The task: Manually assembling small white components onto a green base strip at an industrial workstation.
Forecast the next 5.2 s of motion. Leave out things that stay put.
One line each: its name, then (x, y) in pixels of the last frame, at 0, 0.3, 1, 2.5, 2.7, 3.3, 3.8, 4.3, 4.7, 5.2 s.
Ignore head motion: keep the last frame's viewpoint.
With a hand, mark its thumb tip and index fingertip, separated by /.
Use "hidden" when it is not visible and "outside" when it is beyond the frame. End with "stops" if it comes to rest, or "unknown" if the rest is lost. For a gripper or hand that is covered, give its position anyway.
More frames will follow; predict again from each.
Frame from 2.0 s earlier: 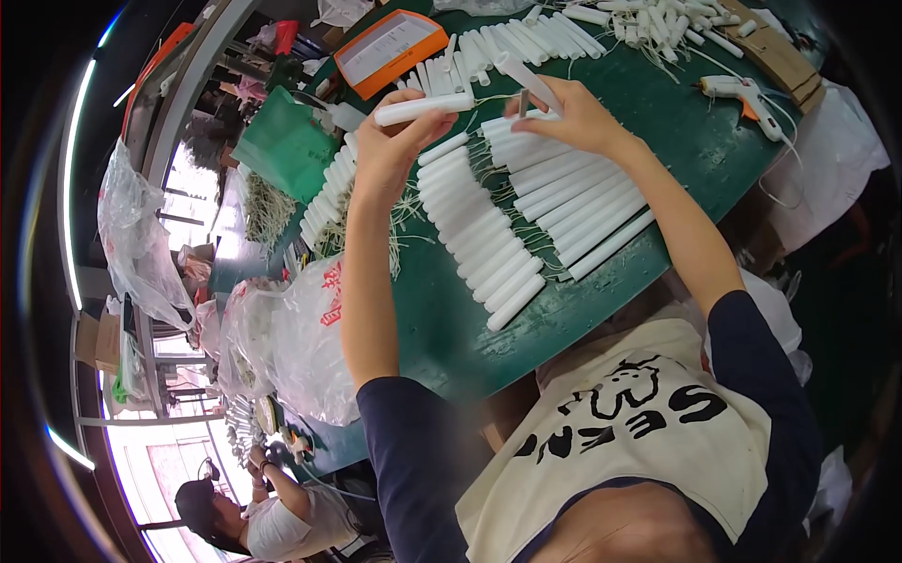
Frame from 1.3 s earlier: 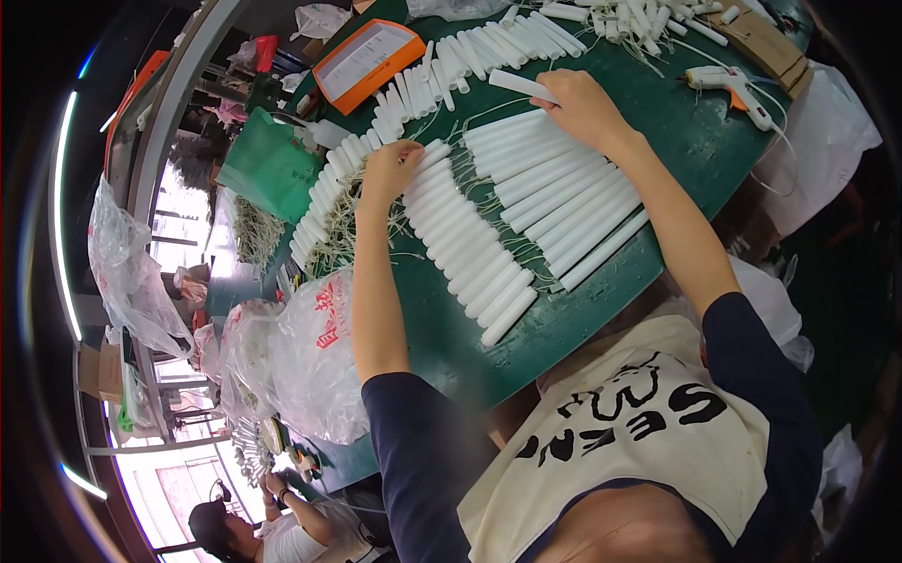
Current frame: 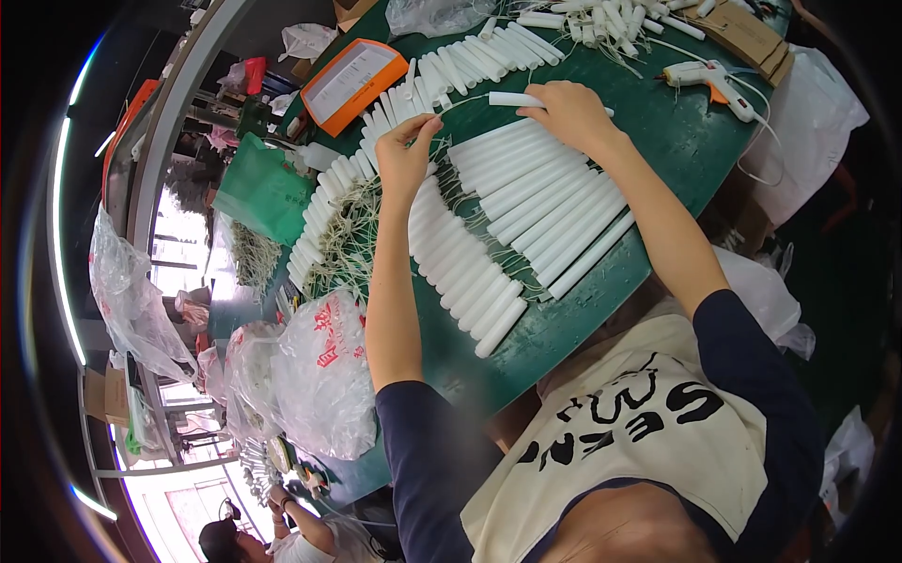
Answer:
long white candle tube: (547, 104) (541, 111) (534, 123) (509, 131) (507, 128) (492, 128) stops
left hand: (435, 120)/(436, 117) (454, 125)/(455, 119) (440, 145)/(455, 135) (436, 149)/(437, 146) (438, 149)/(438, 144) (434, 147)/(432, 141) (428, 149)/(429, 142) (433, 152)/(437, 134) (420, 159)/(422, 151) (392, 144)/(388, 144)
right hand: (522, 109)/(533, 99) (519, 123)/(527, 108) (522, 134)/(519, 118) (504, 135)/(499, 122) (503, 133)/(495, 118) (488, 134)/(485, 121) (494, 133)/(483, 124) (508, 126)/(482, 122) (508, 133)/(480, 125) (510, 140)/(479, 133)

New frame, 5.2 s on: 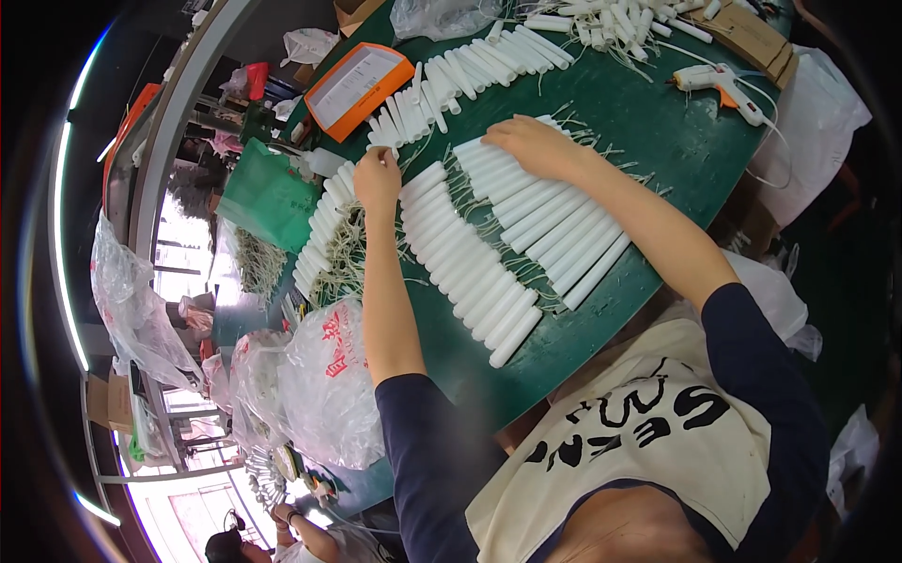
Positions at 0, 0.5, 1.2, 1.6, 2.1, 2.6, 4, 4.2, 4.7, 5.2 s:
long white candle tube: hidden hidden (474, 144) (486, 147) (481, 142) (499, 103) (525, 83) (525, 93) (547, 103) (547, 106)
short white tube with wires: hidden hidden hidden (307, 262) (242, 236) (370, 120) (432, 128) (413, 177) (419, 130) (427, 132)
left hand: (399, 149)/(395, 150) (388, 151)/(373, 164) (358, 197)/(355, 192) (325, 249)/(312, 264) (252, 237)/(270, 241) (372, 127)/(382, 118) (449, 133)/(448, 120) (488, 128)/(488, 116) (442, 108)/(438, 104) (453, 113)/(451, 106)
right hand: (519, 144)/(487, 138) (518, 147)/(484, 138) (486, 151)/(477, 139) (495, 153)/(484, 141) (482, 156)/(482, 148) (481, 144)/(507, 132) (521, 101)/(535, 105) (519, 107)/(527, 111) (524, 114)/(554, 110) (526, 116)/(555, 114)

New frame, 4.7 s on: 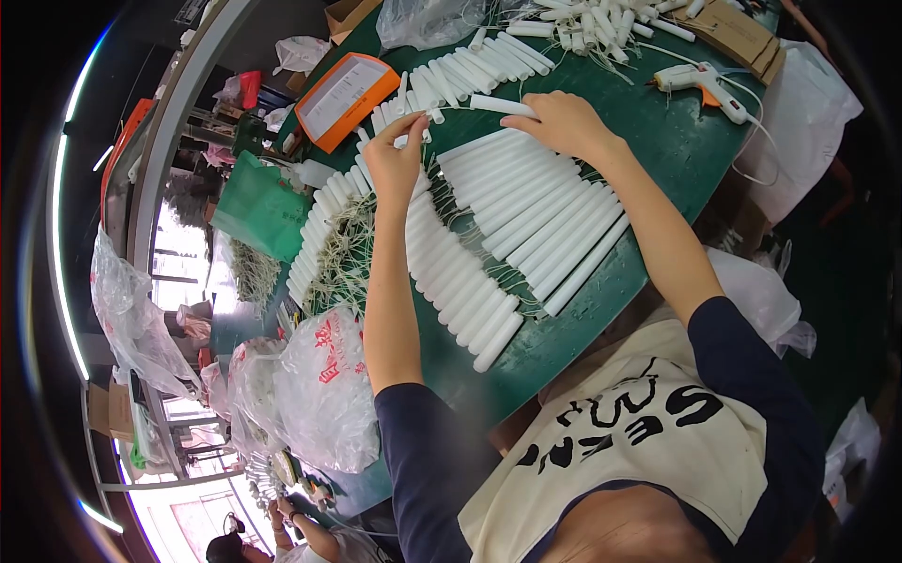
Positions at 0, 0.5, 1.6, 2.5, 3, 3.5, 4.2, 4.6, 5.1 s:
long white candle tube: (527, 111) (528, 114) (520, 134) (490, 139) (484, 135) stops
short white tube with wires: (403, 142) (410, 143) hidden hidden hidden hidden hidden hidden (408, 173)
left hand: (424, 120)/(421, 115) (436, 124)/(433, 117) (431, 148)/(430, 142) (425, 146)/(423, 142) (421, 146)/(419, 143) (420, 147)/(419, 144) (424, 151)/(422, 144) (426, 151)/(425, 143) (412, 167)/(413, 157)
right hand: (504, 123)/(535, 117) (507, 125)/(536, 121) (508, 134)/(512, 124) (482, 146)/(477, 128) (472, 139)/(473, 125) (468, 142)/(465, 128) (471, 139)/(458, 126) (477, 132)/(460, 126) (485, 133)/(463, 130)

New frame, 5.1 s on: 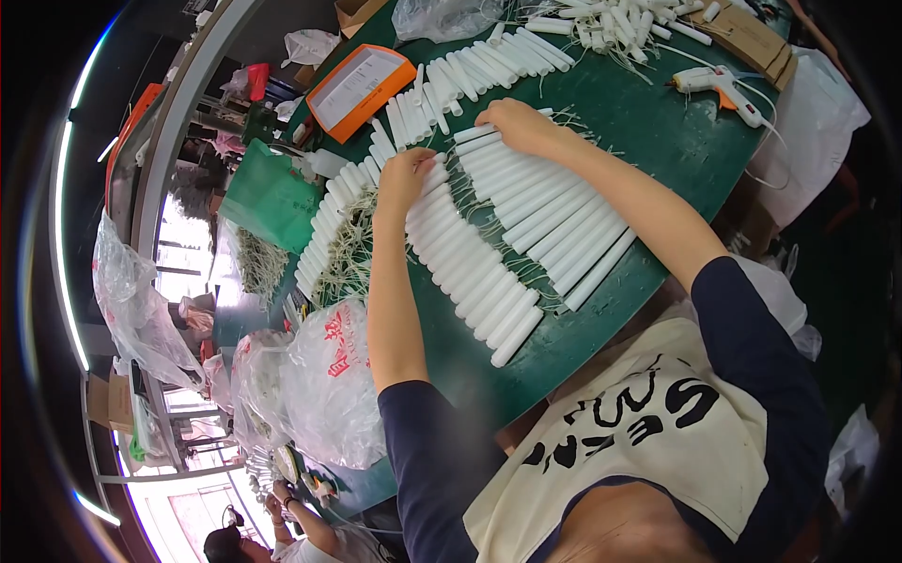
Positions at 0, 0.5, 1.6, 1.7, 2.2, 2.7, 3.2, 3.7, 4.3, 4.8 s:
long white candle tube: hidden hidden (461, 113) (472, 113) (508, 96) (528, 109) (502, 115) (488, 129) (554, 173) (596, 184)
short white tube with wires: hidden hidden hidden hidden (318, 237) (298, 217) (240, 232) (292, 255) (475, 287) (505, 324)
left hand: (428, 158)/(429, 148) (420, 154)/(426, 148) (437, 168)/(432, 178) (390, 182)/(387, 193) (330, 221)/(323, 236) (300, 225)/(304, 241) (263, 219)/(251, 216) (318, 235)/(300, 221) (464, 301)/(452, 287) (492, 336)/(486, 331)
right hand: (503, 126)/(481, 122) (511, 135)/(484, 129) (442, 113)/(437, 129) (450, 106)/(444, 122) (490, 85)/(486, 101) (501, 108)/(498, 124) (482, 114)/(481, 152) (480, 196)/(450, 157) (568, 238)/(534, 202) (612, 225)/(617, 211)

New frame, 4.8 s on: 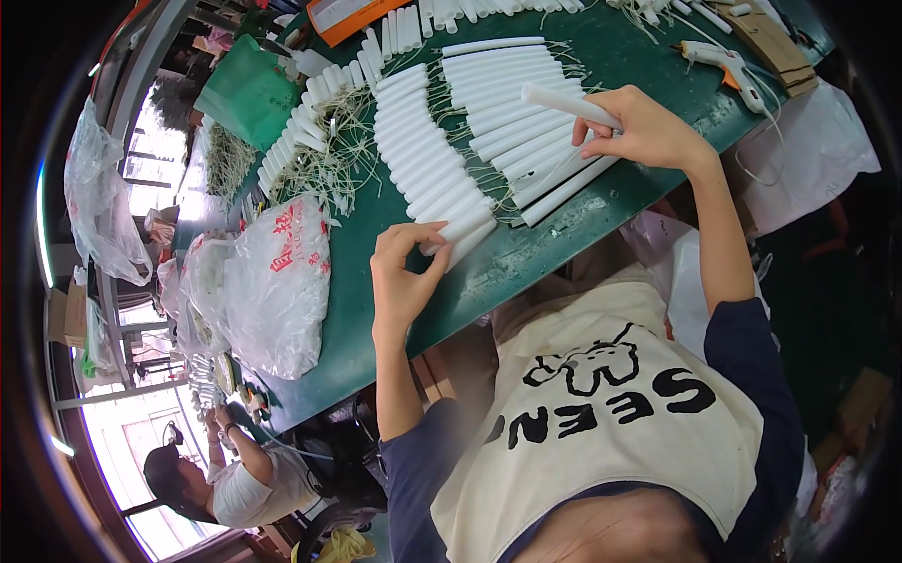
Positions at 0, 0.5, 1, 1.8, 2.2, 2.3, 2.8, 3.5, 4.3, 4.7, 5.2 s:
long white candle tube: (578, 108) (588, 115) (646, 100) (601, 155) (595, 161) (599, 161) (615, 156) (612, 160) (578, 165) (608, 151) (605, 158)
left hand: (442, 246)/(437, 238) (563, 190)/(558, 161) (518, 156)/(515, 149) (536, 172)/(531, 154) (517, 187)/(517, 171) (517, 184)/(518, 170) (509, 184)/(508, 171) (512, 199)/(514, 175) (513, 194)/(510, 177) (509, 204)/(511, 180) (504, 202)/(511, 183)
right hand: (587, 151)/(595, 139) (594, 142)/(590, 139) (645, 114)/(658, 118) (611, 167)/(616, 145) (603, 172)/(608, 152) (603, 173)/(607, 153) (618, 163)/(622, 147) (617, 166)/(621, 150) (588, 170)/(576, 156) (609, 155)/(603, 140) (609, 163)/(601, 147)

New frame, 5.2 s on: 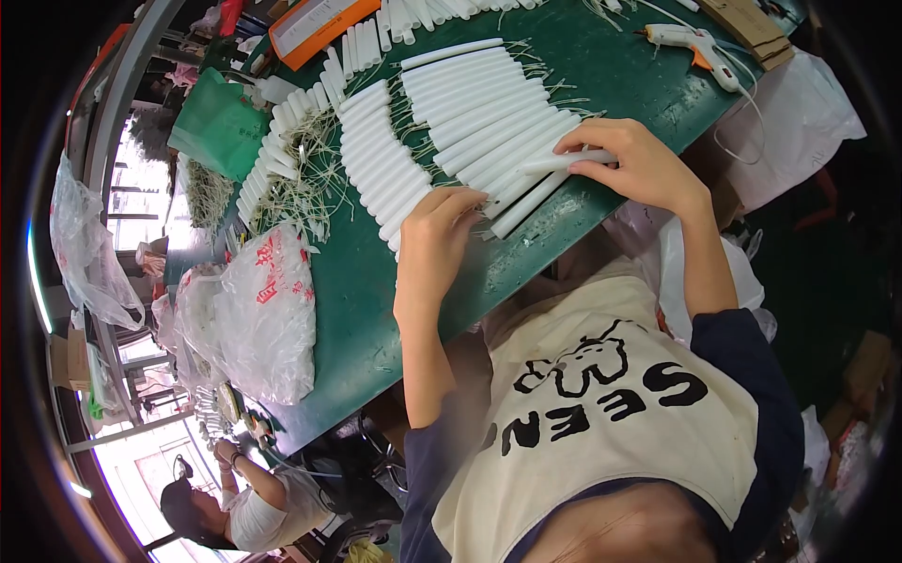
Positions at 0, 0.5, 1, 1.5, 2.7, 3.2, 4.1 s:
long white candle tube: (572, 160) (571, 161) (571, 162) (574, 163) (550, 173) (552, 176) (553, 166)
left hand: (473, 216)/(478, 196) (481, 215)/(473, 207) (476, 203)/(462, 192) (463, 203)/(460, 187) (466, 198)/(464, 192) (471, 201)/(470, 194) (476, 199)/(471, 185)
right hand: (576, 165)/(567, 148) (574, 166)/(567, 149) (575, 166)/(565, 151) (576, 168)/(567, 152) (531, 181)/(528, 166) (528, 188)/(531, 172) (528, 180)/(525, 161)

